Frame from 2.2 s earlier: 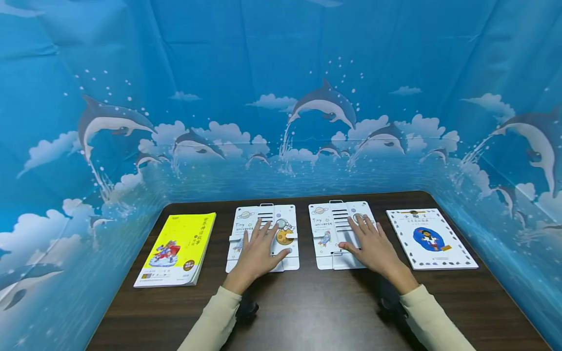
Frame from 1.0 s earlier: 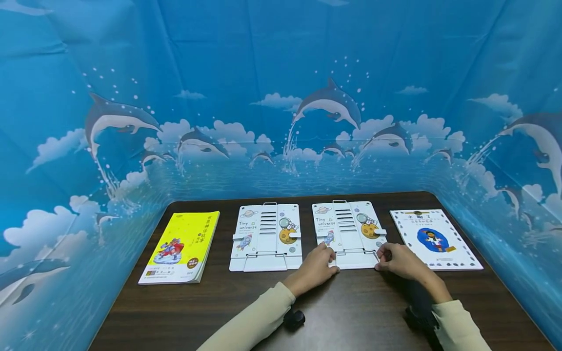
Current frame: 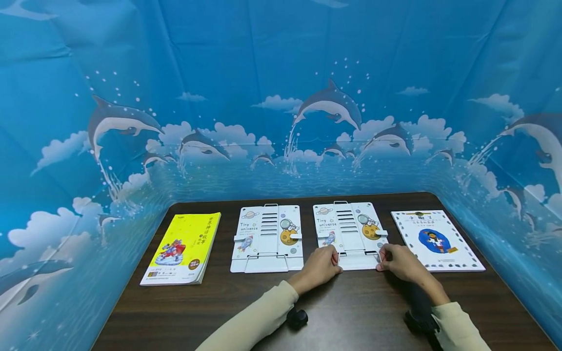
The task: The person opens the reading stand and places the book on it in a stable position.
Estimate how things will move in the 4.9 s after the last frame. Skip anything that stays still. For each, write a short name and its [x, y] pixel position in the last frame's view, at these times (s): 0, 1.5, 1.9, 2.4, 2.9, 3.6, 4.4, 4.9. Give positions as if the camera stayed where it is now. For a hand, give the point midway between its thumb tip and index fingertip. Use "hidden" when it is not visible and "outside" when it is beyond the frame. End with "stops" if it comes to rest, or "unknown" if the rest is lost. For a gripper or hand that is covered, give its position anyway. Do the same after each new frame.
white folding reading stand with space cartoon: [350, 235] [350, 235] [351, 233] [350, 228] [351, 224] [352, 223] [337, 225] [327, 227]
left hand: [333, 266] [315, 227] [315, 223] [312, 216] [315, 213] [315, 208] [308, 197] [308, 188]
right hand: [373, 264] [378, 226] [373, 223] [376, 217] [380, 214] [382, 225] [357, 242] [328, 250]

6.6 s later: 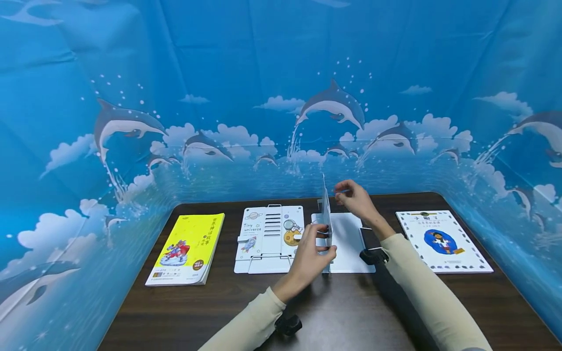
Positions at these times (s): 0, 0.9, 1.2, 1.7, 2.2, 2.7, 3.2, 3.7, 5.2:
white folding reading stand with space cartoon: [330, 224] [336, 223] [341, 218] [346, 215] stops
left hand: [326, 236] [321, 236] [316, 225] [309, 204] [311, 199] [311, 199] [311, 199] [311, 200] [312, 205]
right hand: [330, 191] [335, 182] [354, 182] [373, 189] [379, 193] [360, 230] [350, 302] [353, 301] [355, 251]

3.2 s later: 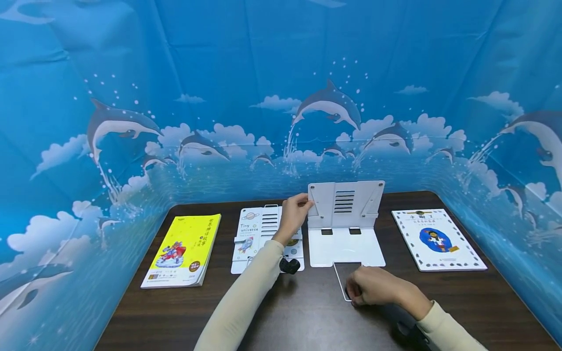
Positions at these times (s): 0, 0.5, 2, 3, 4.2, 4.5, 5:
left hand: [308, 199] [308, 200] [308, 205] [310, 221] [309, 223] [314, 226] [325, 234]
right hand: [348, 301] [351, 301] [352, 250] [352, 250] [384, 215] [384, 207] [372, 190]

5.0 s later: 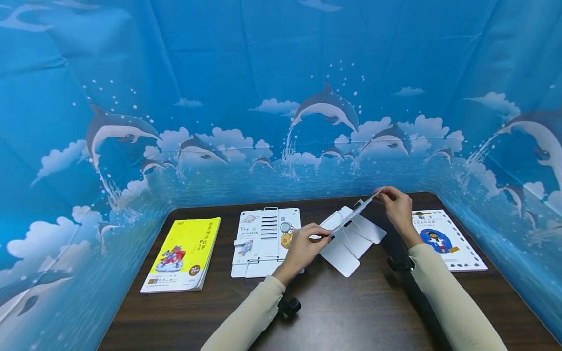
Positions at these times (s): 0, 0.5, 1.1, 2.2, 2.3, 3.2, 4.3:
left hand: [325, 236] [340, 241] [359, 246] [331, 213] [329, 210] [327, 201] [316, 206]
right hand: [371, 191] [358, 184] [339, 184] [372, 209] [373, 214] [367, 234] [385, 214]

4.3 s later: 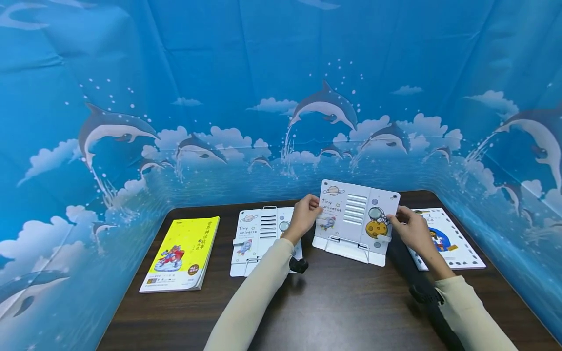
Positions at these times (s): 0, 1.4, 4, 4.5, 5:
white book with blue circle illustration: [434, 238] [434, 238] [415, 254] [403, 238] [382, 223]
left hand: [315, 205] [320, 219] [378, 264] [368, 248] [351, 224]
right hand: [384, 212] [421, 220] [436, 260] [426, 236] [404, 220]

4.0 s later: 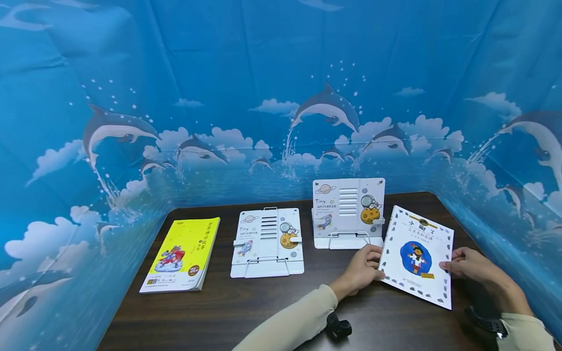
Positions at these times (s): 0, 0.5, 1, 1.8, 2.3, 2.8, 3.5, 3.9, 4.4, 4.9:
white book with blue circle illustration: [417, 255] [405, 240] [384, 225] [356, 197] [349, 186] [351, 191] [349, 203] [350, 208] stops
left hand: [379, 266] [370, 250] [353, 226] [327, 201] [320, 191] [321, 196] [316, 203] [316, 207] stops
right hand: [438, 262] [427, 237] [405, 222] [379, 195] [371, 183] [372, 188] [372, 200] [372, 205] stops

